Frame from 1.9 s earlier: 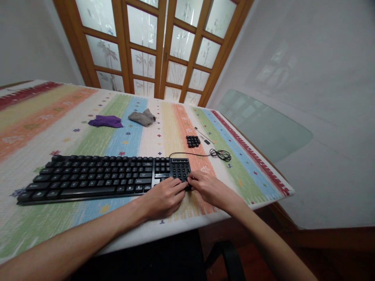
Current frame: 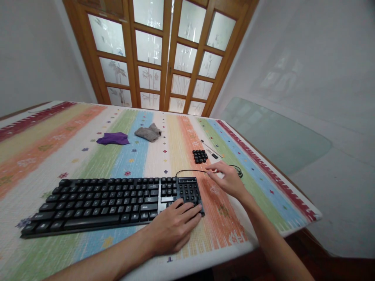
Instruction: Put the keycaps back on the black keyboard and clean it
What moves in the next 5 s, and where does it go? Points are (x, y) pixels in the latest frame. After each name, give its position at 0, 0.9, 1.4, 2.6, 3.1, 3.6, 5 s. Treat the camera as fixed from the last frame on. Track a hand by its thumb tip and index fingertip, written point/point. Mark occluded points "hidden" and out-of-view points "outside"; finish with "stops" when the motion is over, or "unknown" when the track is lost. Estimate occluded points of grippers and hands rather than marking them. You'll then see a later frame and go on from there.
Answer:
black keycap: hidden (194, 152) (185, 175) (180, 184) (180, 185) (180, 185) (182, 186)
left hand: (192, 232)/(202, 219) (196, 238)/(202, 218) (194, 238)/(201, 219) (179, 203)/(182, 187) stops
right hand: (208, 171)/(205, 170) (194, 151)/(192, 154) (186, 174)/(185, 174) (184, 187)/(180, 190) stops

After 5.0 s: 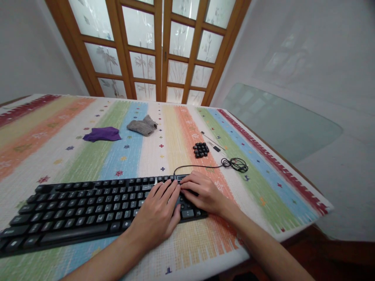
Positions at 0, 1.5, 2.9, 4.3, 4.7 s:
left hand: (178, 204)/(182, 188) (177, 202)/(176, 183) stops

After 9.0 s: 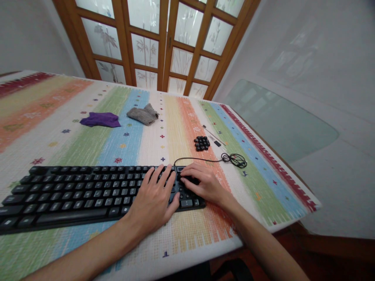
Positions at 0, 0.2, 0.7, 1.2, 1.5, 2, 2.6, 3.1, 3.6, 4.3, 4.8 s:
black keycap: (181, 176) (181, 176) (181, 174) (190, 166) (188, 169) (181, 177) (180, 174) (179, 174) (179, 176) stops
right hand: (184, 178)/(180, 178) (183, 177)/(180, 178) (183, 177)/(180, 175) (190, 171)/(184, 166) (189, 171)/(183, 169) (183, 179)/(180, 177) (185, 178)/(180, 182) (183, 178)/(176, 180) (181, 179)/(177, 180) (198, 138)/(196, 138) (194, 139)/(194, 141)

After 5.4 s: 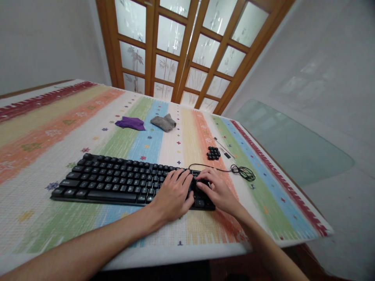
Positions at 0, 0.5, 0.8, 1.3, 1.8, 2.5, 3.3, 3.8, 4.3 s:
black keycap: hidden hidden hidden hidden hidden hidden hidden (208, 158) (201, 179)
left hand: (191, 191)/(193, 178) (190, 191)/(194, 179) (190, 191)/(194, 180) (191, 191)/(196, 182) (191, 192)/(196, 184) (190, 191)/(195, 185) (194, 195)/(196, 184) (193, 195)/(197, 184) (198, 193)/(199, 182)
right hand: (198, 182)/(196, 182) (198, 184)/(193, 183) (198, 184)/(193, 183) (197, 183)/(192, 187) (198, 183)/(195, 190) (201, 183)/(197, 180) (208, 157)/(207, 156) (208, 160)/(208, 160) (201, 185)/(203, 178)

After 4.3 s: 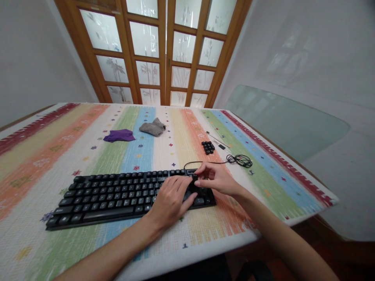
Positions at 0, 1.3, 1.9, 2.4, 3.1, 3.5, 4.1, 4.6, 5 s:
black keycap: (195, 178) (190, 186) (191, 184) (190, 184) (193, 186) (193, 191) stops
left hand: (194, 193)/(194, 181) (189, 184)/(188, 181) (188, 184)/(188, 180) (188, 184)/(187, 180) (189, 185)/(190, 183) (192, 195)/(195, 193) (191, 195)/(197, 192) (193, 195)/(196, 194) (193, 197)/(196, 195)
right hand: (195, 185)/(198, 176) (192, 189)/(191, 189) (193, 190)/(195, 194) (196, 189)/(191, 190) (190, 194)/(190, 195) (196, 195)/(194, 193) (196, 193)/(193, 194) stops

